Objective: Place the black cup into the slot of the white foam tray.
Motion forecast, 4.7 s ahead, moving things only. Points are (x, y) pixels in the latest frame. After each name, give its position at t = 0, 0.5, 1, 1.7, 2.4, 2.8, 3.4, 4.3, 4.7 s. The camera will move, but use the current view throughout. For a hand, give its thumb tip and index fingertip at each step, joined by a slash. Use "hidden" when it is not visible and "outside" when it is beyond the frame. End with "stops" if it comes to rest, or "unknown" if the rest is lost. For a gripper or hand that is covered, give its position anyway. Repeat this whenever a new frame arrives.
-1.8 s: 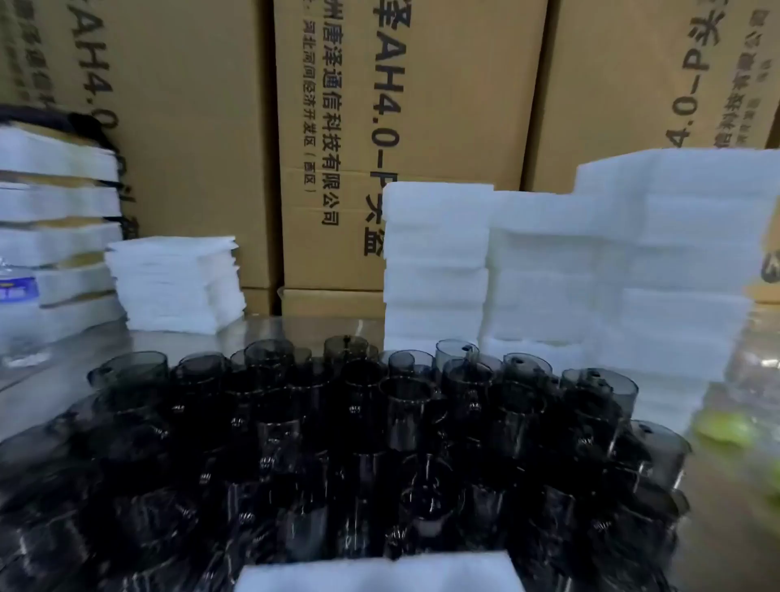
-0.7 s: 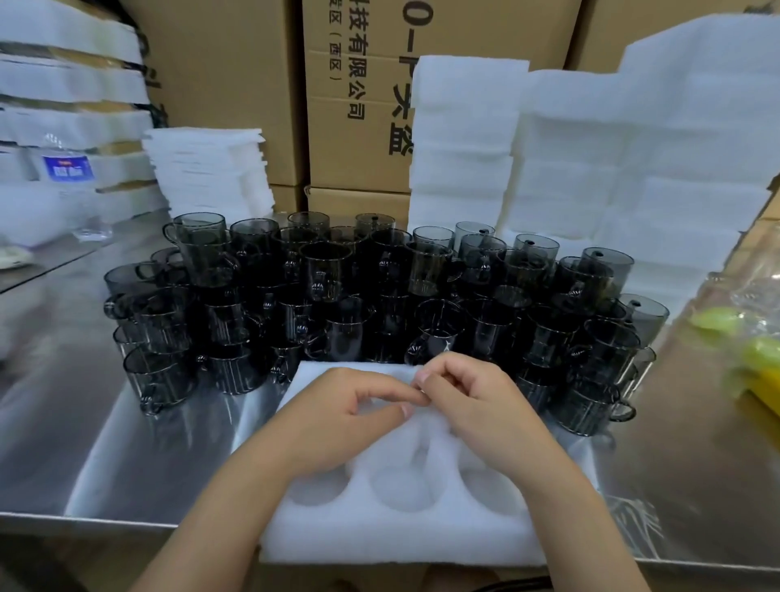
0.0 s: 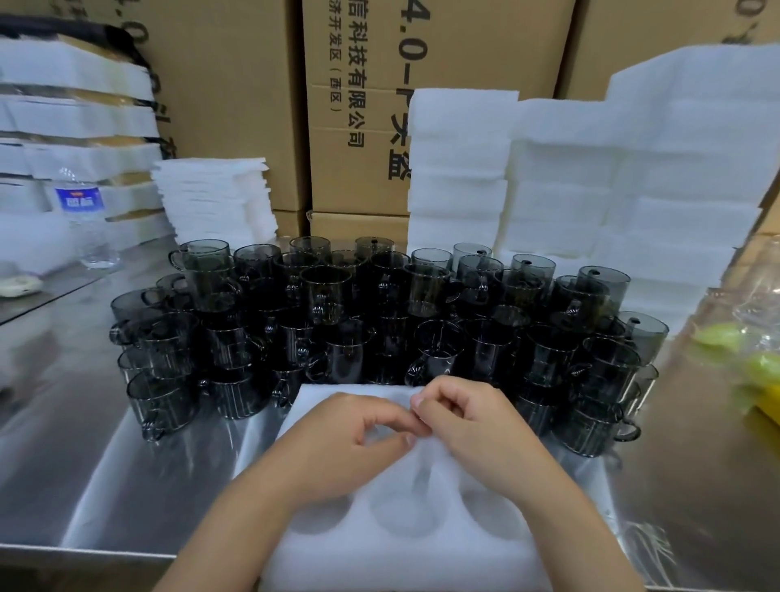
smoky black glass cup: (439, 348) (439, 348) (431, 344) (398, 352) (378, 363) (323, 393) (332, 393) (332, 410) (333, 410)
left hand: (417, 434)/(446, 424) (418, 442)/(438, 439) (412, 408)/(398, 396) (393, 398)/(378, 323) (321, 473)/(314, 386) (318, 478)/(300, 376) (315, 482)/(289, 371) (307, 442)/(311, 405) (313, 426)/(309, 393)
right hand: (412, 397)/(411, 422) (449, 349)/(436, 342) (434, 358)/(435, 352) (388, 394)/(402, 319) (363, 386)/(384, 304) (296, 409)/(308, 347) (311, 411)/(316, 354) (316, 421)/(319, 369) (314, 421)/(318, 368)

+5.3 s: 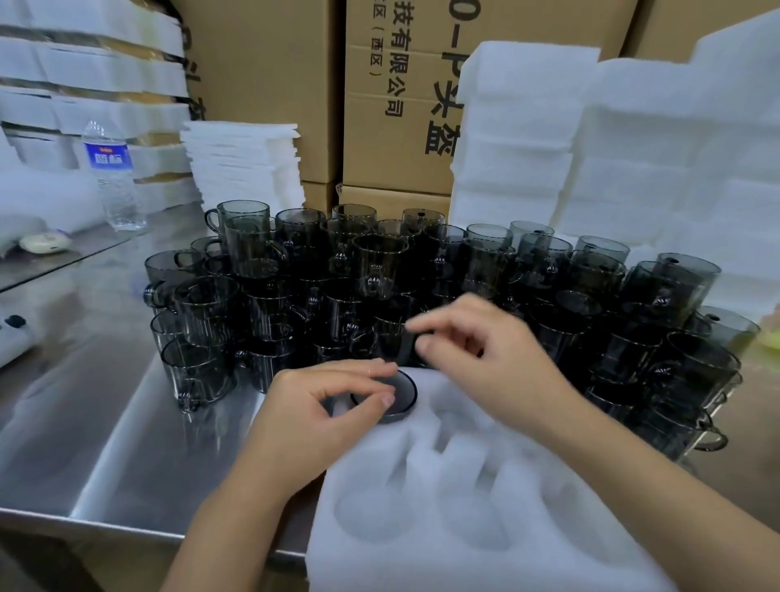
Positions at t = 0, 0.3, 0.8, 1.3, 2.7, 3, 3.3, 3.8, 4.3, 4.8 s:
smoky black glass cup: (381, 264) (381, 264) (394, 238) (494, 360) (472, 392) (464, 398) stops
smoky black glass cup: (486, 265) (486, 265) (486, 265) (486, 265) (486, 265) (486, 265) (486, 265) (486, 265) (495, 263) (511, 337)
left hand: (391, 395)/(400, 392) (380, 397)/(397, 398) (380, 400)/(395, 403) (383, 398)/(401, 367) (461, 429)/(470, 346) (454, 435)/(463, 365) (453, 437)/(474, 385) (452, 436)/(468, 402) (450, 427)/(468, 404) (457, 434)/(468, 406)
right hand: (411, 338)/(398, 327) (390, 257)/(387, 222) (408, 255)/(407, 251) (470, 382)/(495, 302) (464, 417)/(436, 347) (458, 376)/(451, 353) (456, 397)/(449, 388) (510, 310)/(493, 282) (496, 270)/(498, 264) (477, 369)/(525, 284)

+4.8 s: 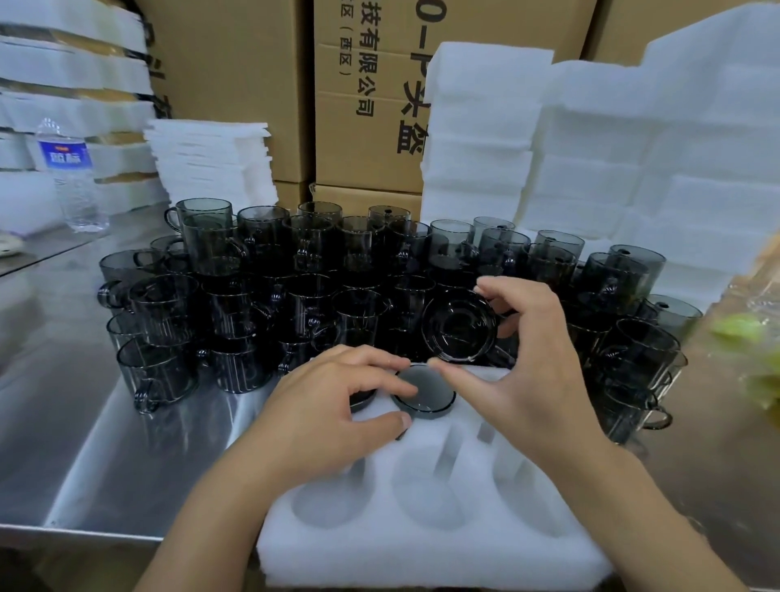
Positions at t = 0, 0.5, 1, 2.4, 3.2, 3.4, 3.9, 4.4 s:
smoky black glass cup: (461, 326) (478, 334) (501, 370) (491, 392) (482, 397) stops
smoky black glass cup: (358, 317) (358, 317) (358, 317) (358, 317) (358, 317) (369, 323) (386, 339) (404, 324)
left hand: (412, 422)/(426, 395) (413, 421)/(427, 399) (413, 423)/(427, 398) (381, 375)/(401, 373) (314, 384)/(340, 354) (314, 384)/(340, 354) (316, 384)/(332, 344) (313, 386)/(341, 362)
right hand: (434, 359)/(474, 275) (430, 355)/(471, 288) (463, 340)/(495, 332) (483, 411)/(455, 360) (360, 338)/(360, 318) (369, 339)/(374, 335) (384, 375)/(382, 280) (374, 352)/(398, 279)

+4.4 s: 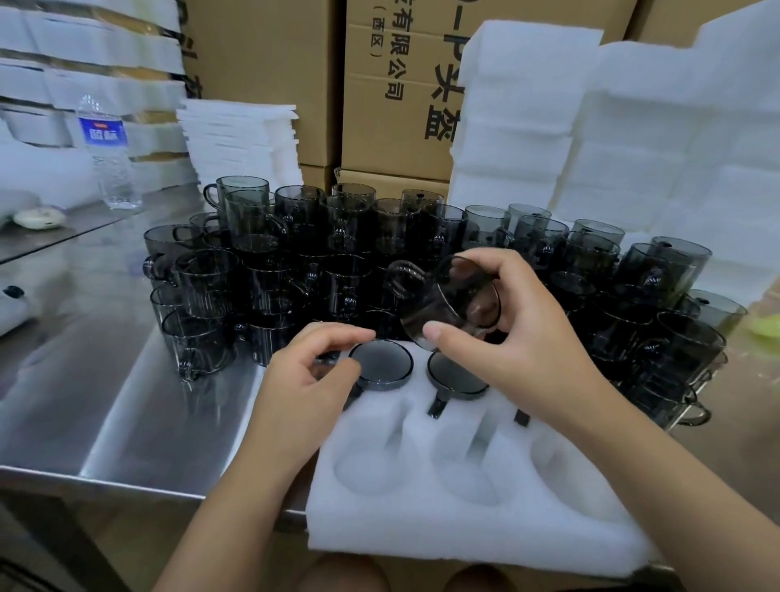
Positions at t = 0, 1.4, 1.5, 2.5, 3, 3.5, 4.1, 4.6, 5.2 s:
smoky black glass cup: (451, 303) (371, 429) (371, 428) (380, 435) (369, 463) (378, 468) stops
left hand: (349, 363)/(380, 340) (373, 359)/(383, 344) (372, 360)/(383, 343) (358, 359)/(384, 339) (349, 362)/(383, 345) (350, 362)/(387, 345) (356, 360)/(376, 383) (353, 370)/(376, 396) (373, 372)/(381, 398)
right hand: (419, 329)/(444, 259) (339, 496)/(333, 386) (337, 495)/(335, 379) (339, 517)/(329, 375) outside/(140, 574) (387, 512)/(333, 390) (447, 342)/(440, 349) stops

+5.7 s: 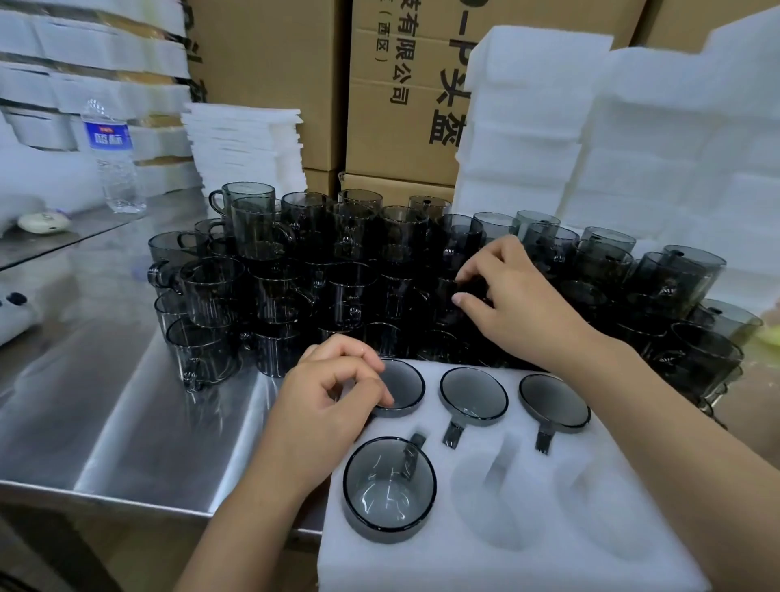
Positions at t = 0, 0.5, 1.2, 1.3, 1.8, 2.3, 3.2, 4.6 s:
smoky black glass cup: (459, 240) (459, 240) (459, 240) (453, 241) (483, 251) (515, 354) (530, 393) (520, 488)
right hand: (451, 292)/(454, 275) (461, 295)/(464, 290) (469, 249)/(456, 216) (468, 244)/(460, 230) (494, 260)/(502, 261) (455, 383)/(515, 325) (522, 360)/(482, 294) (500, 584)/(496, 432)

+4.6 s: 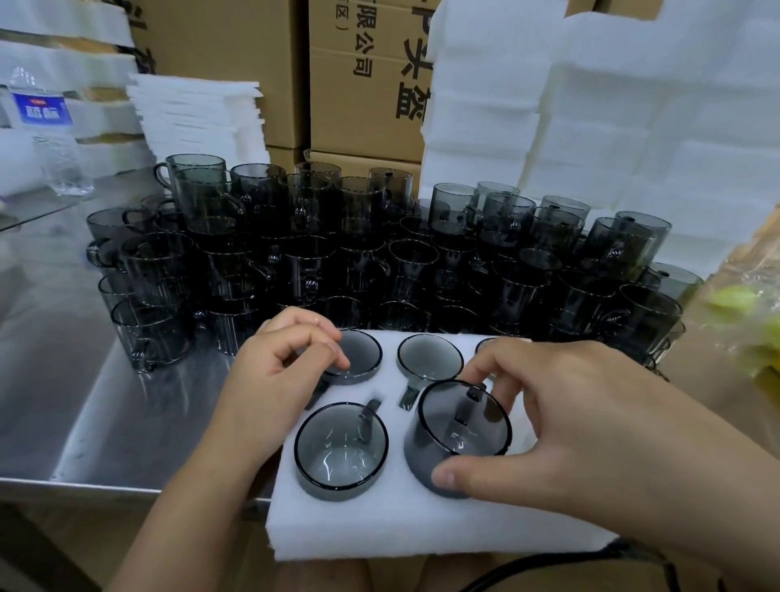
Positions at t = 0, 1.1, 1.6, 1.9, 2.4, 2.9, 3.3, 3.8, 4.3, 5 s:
smoky black glass cup: (458, 436) (446, 453) (453, 452) stops
smoky black glass cup: (412, 269) (412, 269) (412, 269) (412, 269) (420, 263) (481, 258) (573, 408) (562, 445) (557, 462) (559, 458)
left hand: (337, 347)/(350, 370) (338, 336)/(351, 363) (465, 409)/(467, 325) (457, 399)/(463, 334) (465, 403)/(465, 342) (465, 405)/(462, 343) (464, 409)/(464, 345) (467, 410)/(466, 341) (463, 405)/(456, 371) (464, 403)/(462, 371)
right hand: (430, 521)/(442, 388) (432, 426)/(377, 365) (472, 313)/(441, 292) (428, 267)/(419, 229) (426, 274)/(431, 256) (469, 259)/(490, 267) (564, 446)/(560, 326) (544, 510)/(515, 388) outside/(501, 393) (584, 443)/(555, 358)

